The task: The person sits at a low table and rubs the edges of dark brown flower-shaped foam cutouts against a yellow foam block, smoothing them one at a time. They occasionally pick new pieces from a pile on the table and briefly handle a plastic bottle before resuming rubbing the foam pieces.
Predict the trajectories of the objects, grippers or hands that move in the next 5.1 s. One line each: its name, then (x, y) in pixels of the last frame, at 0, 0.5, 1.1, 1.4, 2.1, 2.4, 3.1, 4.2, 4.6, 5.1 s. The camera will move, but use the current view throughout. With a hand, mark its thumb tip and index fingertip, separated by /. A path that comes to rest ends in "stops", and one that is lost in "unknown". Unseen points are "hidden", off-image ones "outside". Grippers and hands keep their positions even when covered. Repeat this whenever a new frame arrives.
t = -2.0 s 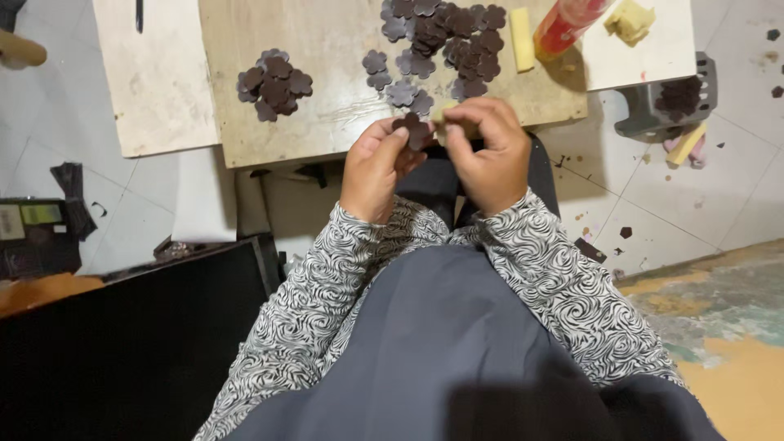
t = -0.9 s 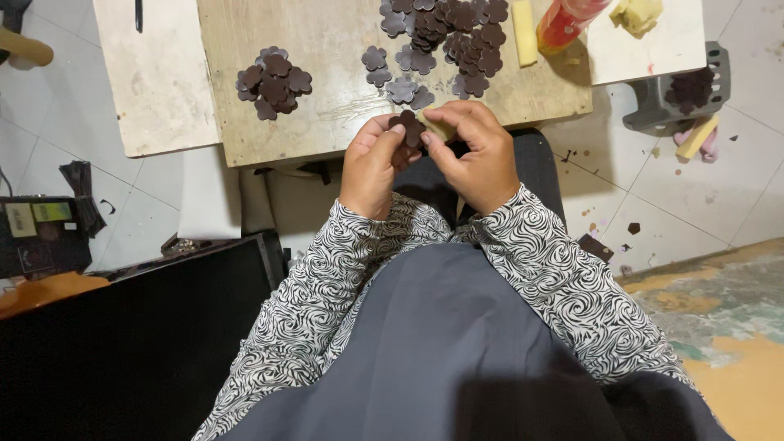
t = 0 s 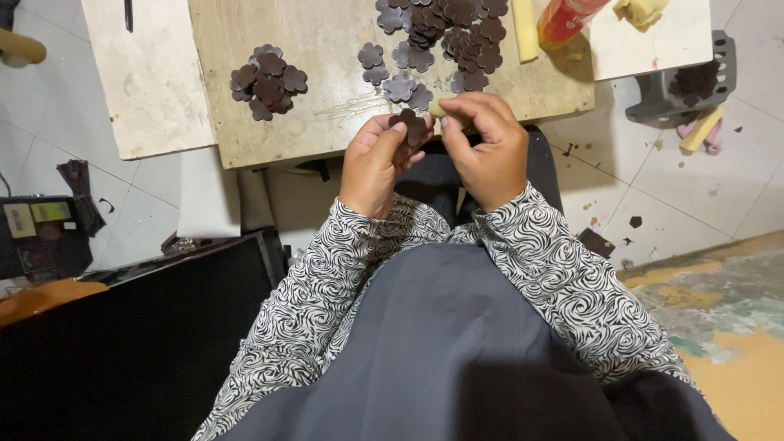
dark brown flower cutout: (409, 126) (407, 100) (402, 103) (401, 104) (483, 99) (464, 115) (428, 117) (397, 110) (397, 114) (399, 120)
small yellow foam block: (437, 109) (433, 79) (442, 90) (437, 119) (550, 115) (537, 109) (465, 125) (404, 129) (387, 136) (404, 129)
left hand: (397, 126)/(409, 121) (390, 103)/(407, 96) (386, 116)/(396, 98) (403, 120)/(404, 110) (508, 96)/(508, 118) (476, 116)/(488, 118) (418, 125)/(433, 123) (385, 119)/(402, 115) (378, 114)/(392, 127) (379, 132)/(399, 130)
right hand: (448, 117)/(446, 101) (445, 101)/(439, 76) (454, 110)/(451, 88) (464, 132)/(456, 110) (550, 144)/(559, 124) (534, 134)/(539, 116) (477, 132)/(477, 113) (403, 153)/(411, 127) (403, 155)/(396, 138) (417, 139)/(412, 121)

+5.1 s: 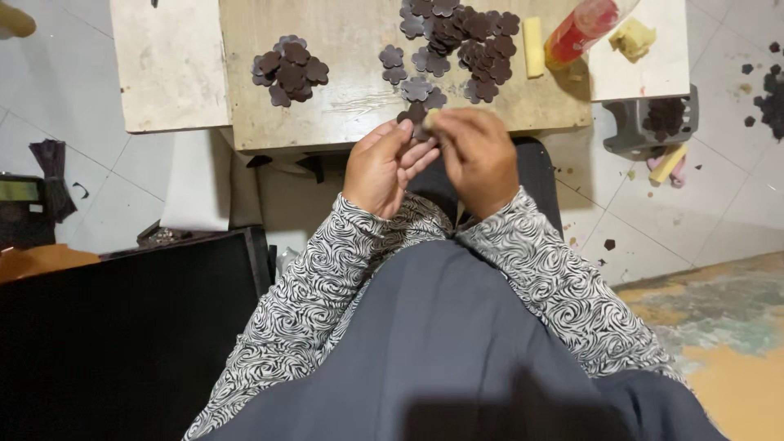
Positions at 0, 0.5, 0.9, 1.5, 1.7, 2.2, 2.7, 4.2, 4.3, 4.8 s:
dark brown flower cutout: (414, 119) (432, 135) (431, 138) (343, 81) (302, 74) (289, 77) stops
small yellow foam block: (431, 120) (449, 111) (448, 116) (496, 154) (497, 153) (508, 140) (498, 142) outside outside outside
left hand: (403, 125)/(419, 125) (426, 144)/(437, 127) (430, 148)/(438, 122) (352, 87)/(345, 75) (334, 57)/(288, 43) (438, 88)/(420, 64) (427, 76)/(410, 57) (416, 71)/(400, 56) stops
right hand: (441, 129)/(439, 113) (455, 121)/(456, 104) (452, 130)/(449, 114) (506, 146)/(500, 141) (507, 145)/(500, 141) (519, 134)/(510, 131) (502, 135)/(491, 125) outside outside outside

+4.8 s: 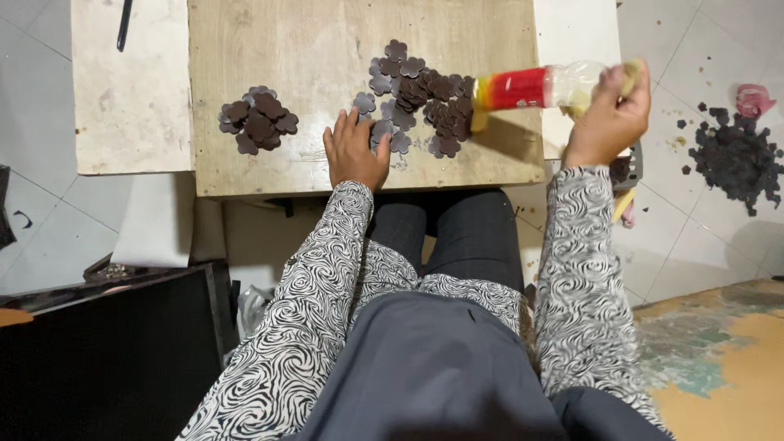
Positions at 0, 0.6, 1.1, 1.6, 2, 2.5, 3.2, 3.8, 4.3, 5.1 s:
small yellow foam block: (628, 77) hidden hidden (549, 122) (609, 115) hidden hidden (627, 106) (592, 57) (511, 151)
plastic bottle with red label and yellow cap: (548, 87) (554, 90) (496, 110) (507, 134) (503, 122) (532, 106) (514, 101) (542, 101) (548, 93) (532, 118)
right hand: (621, 59)/(621, 58) (542, 109)/(532, 101) (573, 109)/(558, 100) (538, 132)/(565, 107) (595, 122)/(594, 104) (558, 116)/(538, 111) (536, 116)/(519, 110) (628, 90)/(636, 78) (584, 61)/(602, 39) (513, 157)/(520, 147)

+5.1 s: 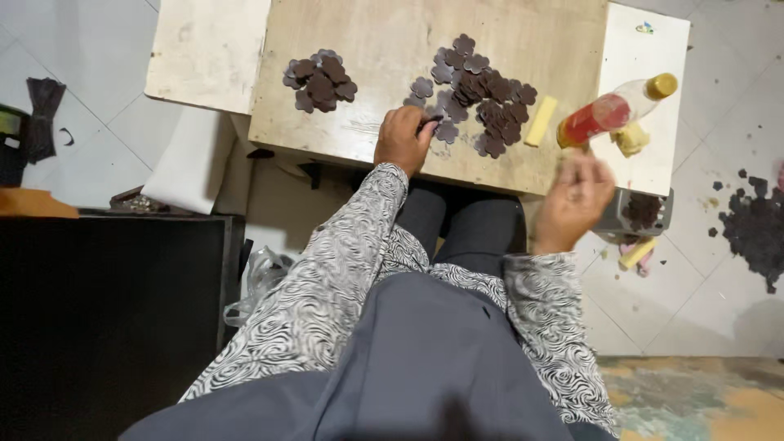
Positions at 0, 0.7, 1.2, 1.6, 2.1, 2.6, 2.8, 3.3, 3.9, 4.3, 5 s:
dark brown flower cutout: (430, 120) (480, 148) (473, 162) (468, 169) (457, 163) (456, 157) (452, 158) (458, 172) (454, 156) (448, 157) (461, 164)
small yellow foam block: (567, 159) (520, 144) (506, 153) (489, 162) (491, 171) (465, 180) (471, 177) (492, 162) (453, 178) (483, 175) (470, 187)
left hand: (437, 118)/(427, 108) (474, 160)/(491, 151) (463, 174)/(483, 161) (459, 176)/(478, 164) (447, 176)/(464, 168) (450, 166)/(464, 164) (444, 171)/(462, 166) (445, 182)/(464, 173) (444, 167)/(443, 174) (439, 168)/(452, 164) (450, 179)/(458, 169)
right hand: (569, 165)/(577, 157) (521, 166)/(533, 143) (518, 166)/(514, 144) (502, 176)/(494, 153) (505, 195)/(495, 173) (477, 199)/(468, 186) (488, 191)/(477, 174) (502, 177)/(497, 158) (467, 201)/(460, 185) (495, 193)/(489, 174) (477, 189)/(476, 176)

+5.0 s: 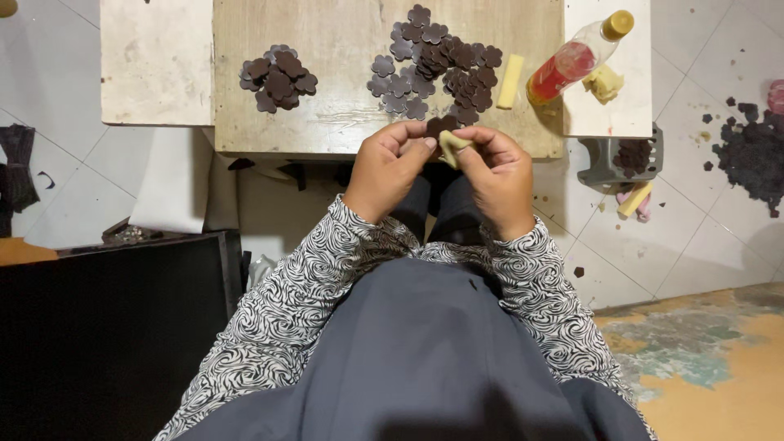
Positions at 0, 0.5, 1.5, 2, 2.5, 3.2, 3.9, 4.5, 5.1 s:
dark brown flower cutout: (441, 127) (437, 135) (435, 140) (423, 140) (428, 143) (417, 141) (406, 139) (421, 151) (409, 142)
small yellow foam block: (452, 146) (465, 121) (446, 138) (452, 135) (451, 135) (410, 158) (408, 164) (440, 143) (423, 156)
left hand: (430, 142)/(436, 130) (430, 142)/(441, 130) (420, 140)/(433, 146) (408, 134)/(427, 131) (416, 140)/(432, 135) (397, 142)/(414, 144) (384, 133)/(400, 133) (405, 146)/(422, 139) (389, 135)/(405, 132)
right hand: (460, 146)/(456, 134) (472, 139)/(473, 118) (454, 158)/(450, 138) (459, 158)/(456, 136) (460, 152)/(457, 132) (413, 177)/(411, 162) (415, 177)/(413, 163) (448, 149)/(442, 130) (433, 177)/(426, 160)

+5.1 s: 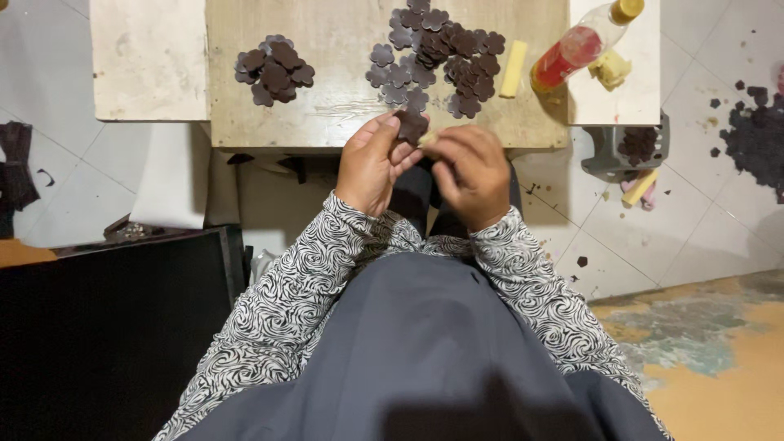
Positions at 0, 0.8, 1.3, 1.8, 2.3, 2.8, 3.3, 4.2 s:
dark brown flower cutout: (412, 126) (417, 127) (421, 139) (425, 138) (424, 138) (414, 154) (412, 149) (408, 140)
small yellow foam block: (428, 140) (411, 144) (440, 132) (433, 128) (439, 131) (428, 141) (408, 156) (452, 141)
left hand: (391, 119)/(407, 115) (402, 123)/(428, 122) (399, 124)/(428, 124) (422, 143)/(437, 129) (419, 143)/(434, 124) (408, 133)/(427, 119) (399, 125)/(411, 108) (405, 139)/(412, 120)
right hand: (438, 162)/(431, 143) (421, 160)/(415, 136) (445, 143)/(442, 127) (448, 144)/(441, 123) (449, 146)/(447, 126) (438, 157)/(433, 140) (419, 170)/(414, 157) (461, 154)/(463, 133)

